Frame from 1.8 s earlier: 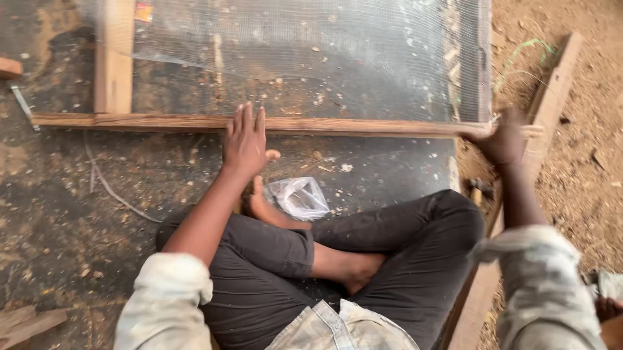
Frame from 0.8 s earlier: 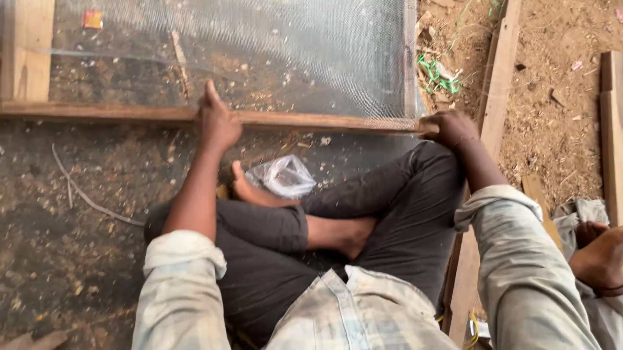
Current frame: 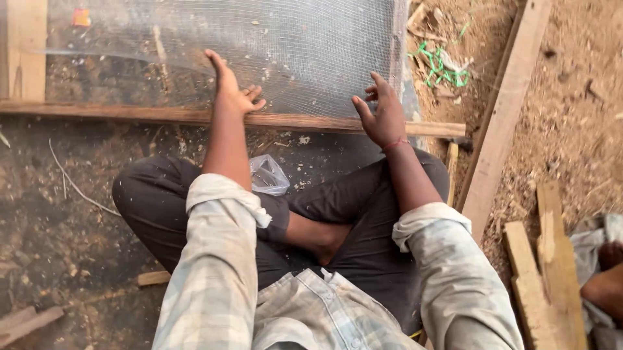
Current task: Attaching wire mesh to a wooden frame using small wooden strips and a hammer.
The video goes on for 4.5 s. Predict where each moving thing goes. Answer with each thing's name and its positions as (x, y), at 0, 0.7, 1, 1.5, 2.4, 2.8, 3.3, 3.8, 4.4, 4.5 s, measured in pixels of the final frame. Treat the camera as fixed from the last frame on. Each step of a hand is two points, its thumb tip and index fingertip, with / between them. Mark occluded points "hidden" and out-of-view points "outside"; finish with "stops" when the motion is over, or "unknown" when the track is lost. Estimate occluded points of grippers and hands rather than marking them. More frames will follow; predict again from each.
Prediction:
wire mesh sheet: (243, 44) (239, 72) (241, 72) (244, 73) (238, 86) (239, 85) (239, 71) (253, 64) (259, 66) (259, 66)
small metal nail: hidden hidden hidden hidden hidden hidden hidden (370, 92) (361, 99) (359, 100)
left hand: (204, 56)/(228, 76) (231, 107)/(206, 116) (230, 110)/(192, 121) (312, 134)/(306, 88) (307, 123)/(306, 87) (310, 128)/(322, 97) (331, 125)/(331, 100) (333, 120)/(325, 111) (325, 115)/(322, 118) (325, 115)/(322, 118)
right hand: (356, 101)/(376, 74) (312, 142)/(313, 96) (323, 141)/(309, 104) (324, 141)/(312, 103) (293, 183)/(281, 174) (287, 176)/(287, 172) (311, 177)/(303, 177) (372, 88)/(375, 87) (363, 93)/(364, 92) (361, 94)/(362, 93)

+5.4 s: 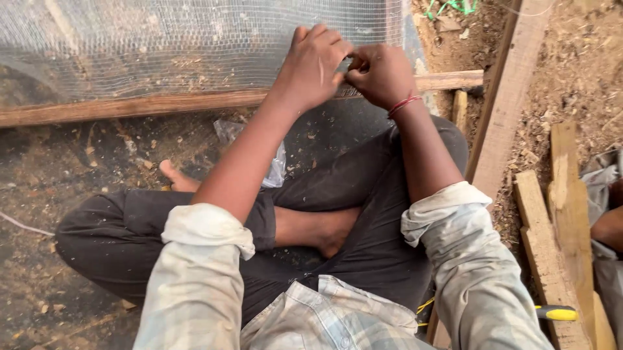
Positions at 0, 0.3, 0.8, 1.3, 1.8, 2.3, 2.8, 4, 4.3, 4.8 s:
hammer with wooden handle: (460, 107) (460, 107) (460, 107) (460, 107) (460, 107) (460, 107) (473, 96) (392, 39) (400, 43) (409, 41)
small metal nail: (348, 64) (348, 67) (352, 76) (353, 78) (356, 82) (352, 82) (355, 80) (348, 82) stops
left hand: (340, 72)/(348, 51) (339, 78)/(343, 56) (354, 80)/(348, 67) (355, 80)/(349, 77) (356, 85)/(352, 80) (352, 87)/(350, 80) (352, 87)/(353, 82) (347, 92)/(348, 82) stops
right hand: (348, 71)/(355, 68) (352, 73)/(359, 73) (356, 79)/(360, 74) (369, 79)/(374, 54) (470, 139)/(499, 133) (464, 112)/(461, 111) (462, 113)/(475, 113) (407, 93)/(411, 34) (418, 95)/(411, 34) (416, 94)/(416, 40)

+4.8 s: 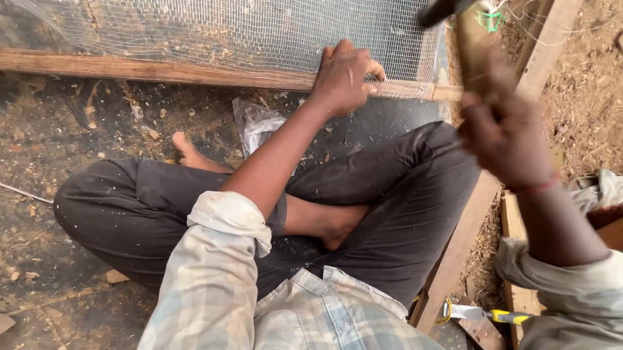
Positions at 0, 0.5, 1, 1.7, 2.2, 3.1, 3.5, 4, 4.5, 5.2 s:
wooden frame: (175, 71) (175, 71) (175, 71) (175, 71) (175, 71) (202, 83) (239, 97) (246, 121) stops
hammer with wooden handle: (472, 47) (442, 75) (414, 98) (488, 65) (509, 55) (426, 116) (444, 115) (454, 114) (459, 118) (318, 199)
left hand: (373, 90)/(381, 81) (372, 90)/(377, 82) (373, 89)/(367, 50) (370, 92)/(365, 50) (359, 98)/(370, 55) (201, 89)/(177, 54) (244, 102)/(220, 79) (279, 152)/(279, 151) (269, 145)/(268, 143) (255, 148)/(256, 145)
right hand: (468, 99)/(475, 47) (447, 110)/(463, 58) (416, 135)/(426, 89) (465, 112)/(496, 62) (485, 99)/(524, 50) (408, 143)/(432, 101) (418, 140)/(453, 103) (434, 128)/(458, 98) (446, 129)/(456, 99) (327, 180)/(332, 168)

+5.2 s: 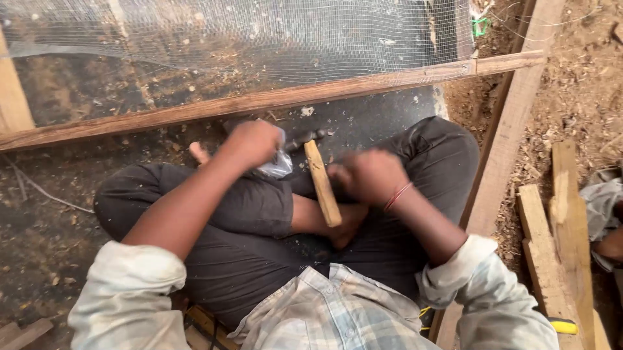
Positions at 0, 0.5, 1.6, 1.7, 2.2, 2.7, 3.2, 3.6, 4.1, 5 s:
wire mesh sheet: (268, 37) (269, 43) (274, 40) (272, 41) (252, 55) (260, 56) (265, 48) (264, 48) (263, 52) (261, 61)
small metal nail: hidden (165, 55) (212, 53) (208, 62) (187, 110) (280, 91) (368, 73) (367, 74) (365, 70) (364, 77)
left hand: (267, 149)/(267, 146) (173, 60)/(176, 56) (219, 60)/(217, 53) (202, 68)/(199, 59) (193, 112)/(194, 107) (361, 54)/(360, 52) (365, 74)/(366, 71) (363, 77)/(366, 72) (364, 71)/(367, 69) (366, 75)/(357, 74)
right hand: (331, 170)/(336, 160) (381, 66)/(415, 27) (378, 70)/(400, 33) (379, 68)/(397, 33) (329, 130)/(326, 66) (346, 138)/(339, 93) (384, 98)/(376, 75) (387, 97)/(378, 76) (375, 100)/(375, 76) (378, 93)/(380, 80)

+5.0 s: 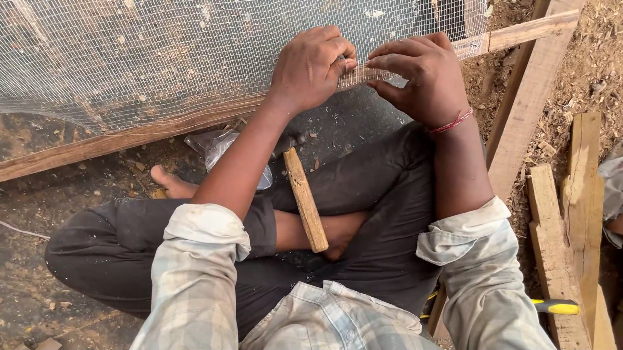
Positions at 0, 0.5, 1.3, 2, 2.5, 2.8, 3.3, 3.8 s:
wire mesh sheet: (224, 53) (223, 52) (208, 42) stops
hammer with wooden handle: (303, 192) (303, 192) (311, 181) (394, 39) (400, 61) (416, 39) (413, 57) (455, 48)
small metal nail: (354, 63) (358, 64) (362, 65) (357, 63) (358, 65) (356, 70) (358, 70) (354, 76)
left hand: (356, 61)/(346, 59) (357, 61)/(347, 67) (366, 69)/(355, 64) (361, 70)/(346, 70) (359, 71)/(346, 69) (358, 75)/(350, 69) (356, 80)/(353, 67) (355, 83)/(349, 66)
right hand: (371, 84)/(373, 69) (368, 87)/(374, 79) (300, 183)/(303, 151) (401, 82)/(395, 21) (418, 95)/(417, 70) (424, 112)/(419, 40) (426, 126)/(423, 52) (433, 136)/(460, 54)

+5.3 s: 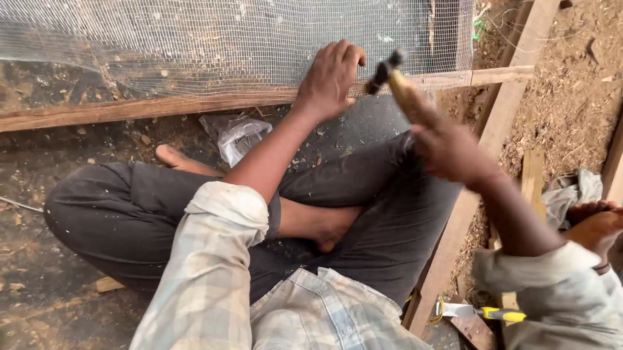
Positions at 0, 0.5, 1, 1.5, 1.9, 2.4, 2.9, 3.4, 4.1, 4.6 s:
wooden frame: (212, 101) (212, 101) (212, 108) (249, 79) (253, 77) (253, 77) (252, 83) (247, 100) stops
wire mesh sheet: (232, 47) (232, 47) (232, 47) (232, 47) (232, 47) (232, 47) (232, 47) (232, 47) (230, 23) (245, 17)
hammer with wooden handle: (404, 95) (413, 108) (420, 111) (426, 102) (419, 120) (314, 197) stops
left hand: (353, 98)/(357, 66) (355, 98)/(357, 63) (355, 94)/(357, 65) (374, 61)/(379, 35) (256, 151)/(254, 154) (258, 157)/(256, 158) (261, 157)/(259, 154) (245, 101)/(246, 91) (53, 56)/(62, 56) (47, 50)/(60, 53)
right hand: (428, 124)/(426, 81) (415, 147)/(421, 103) (406, 148)/(425, 109) (417, 133)/(439, 99) (423, 131)/(419, 105) (340, 172)/(338, 168) (489, 34)/(493, 61) (430, 65)/(469, 34) (291, 122)/(293, 60) (296, 140)/(292, 66)

